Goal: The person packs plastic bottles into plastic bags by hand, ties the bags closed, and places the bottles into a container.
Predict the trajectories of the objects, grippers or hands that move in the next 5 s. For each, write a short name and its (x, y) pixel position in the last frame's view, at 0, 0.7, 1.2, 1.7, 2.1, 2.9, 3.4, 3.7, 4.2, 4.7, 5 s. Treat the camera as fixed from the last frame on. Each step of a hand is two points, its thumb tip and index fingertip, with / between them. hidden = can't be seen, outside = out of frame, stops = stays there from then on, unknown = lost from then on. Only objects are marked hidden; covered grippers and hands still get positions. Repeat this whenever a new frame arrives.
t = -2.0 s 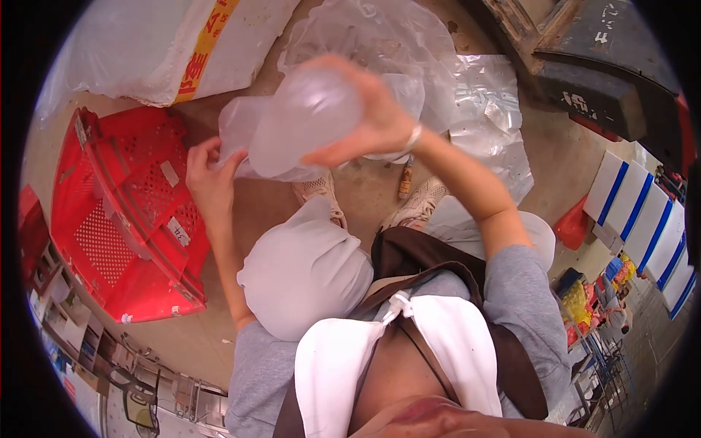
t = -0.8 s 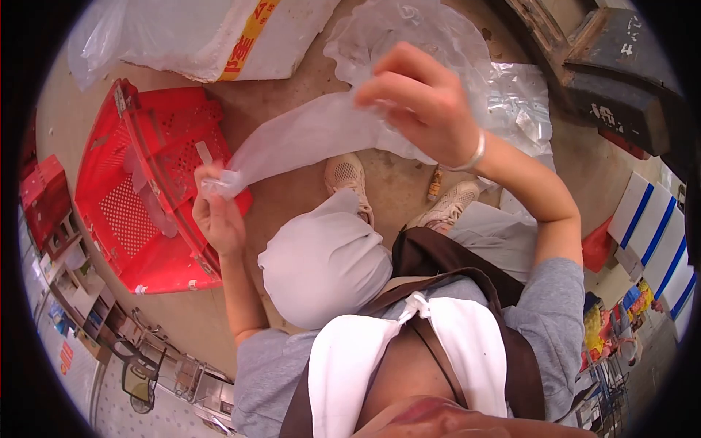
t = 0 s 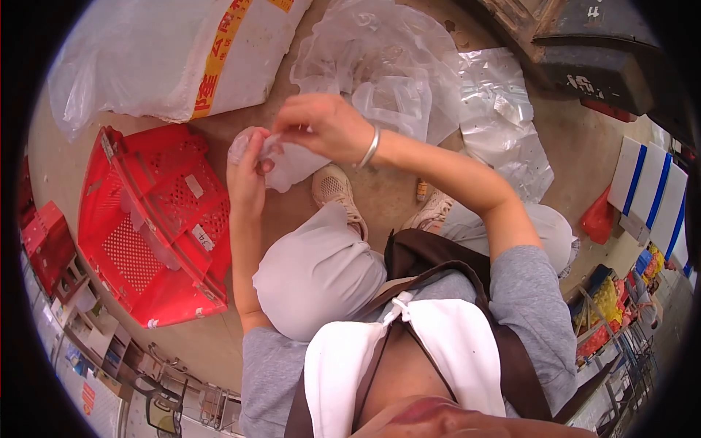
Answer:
frosted plastic bottle with white cap: (367, 96) hidden hidden hidden hidden hidden hidden hidden hidden (415, 85) (419, 93)
small translucent plastic bag: (287, 160) (300, 141) (302, 152) (296, 155) (295, 148) outside hidden outside stops
left hand: (261, 134)/(270, 135) (265, 180)/(264, 177) (290, 137)/(284, 133) (278, 151)/(272, 144) (289, 166)/(284, 161) unknown
right hand: (285, 136)/(280, 127) (324, 79)/(322, 84) (289, 130)/(282, 125) (276, 136)/(275, 131) (280, 124)/(286, 125) unknown

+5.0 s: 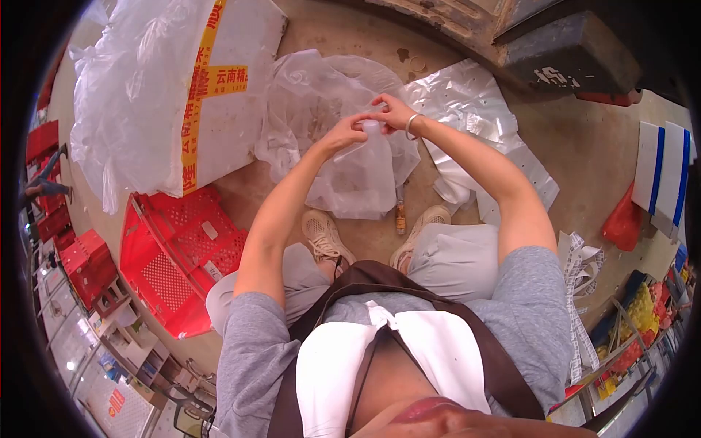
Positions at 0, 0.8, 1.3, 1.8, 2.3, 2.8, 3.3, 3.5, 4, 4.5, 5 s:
frosted plastic bottle with white cap: (370, 136) (371, 171) (363, 177) (156, 145) (88, 270) (101, 203) (83, 149) (87, 141) (89, 288) hidden hidden
large clear plastic bag: (334, 129) (325, 156) (331, 156) outside hidden hidden hidden hidden hidden hidden hidden
silver foil sheet: (482, 129) (482, 129) (482, 129) (482, 129) (482, 129) (482, 129) (482, 129) (482, 129) (482, 129) (480, 143) (478, 134)
left hand: (370, 137)/(376, 120) (372, 170)/(375, 157) (366, 179)/(370, 166) (105, 214)/(101, 190) (85, 326)/(82, 313) (93, 223)/(90, 221) (96, 127)/(66, 152) (107, 124)/(75, 154) (81, 276)/(70, 297) (143, 219)/(135, 206) outside
right hand: (371, 115)/(372, 108) (371, 154)/(377, 152) (365, 186)/(375, 183) unknown

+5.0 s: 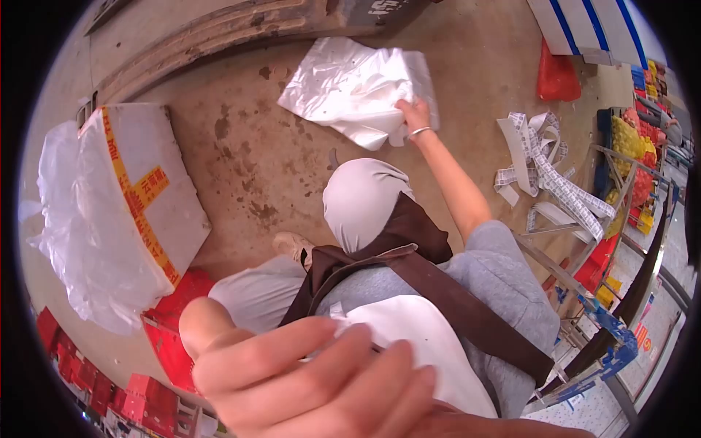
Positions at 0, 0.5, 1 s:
silver foil sheet: (359, 93) (656, 223) (628, 357)
right hand: (394, 103)/(398, 96) (656, 276)/(654, 259) (614, 374)/(615, 364)

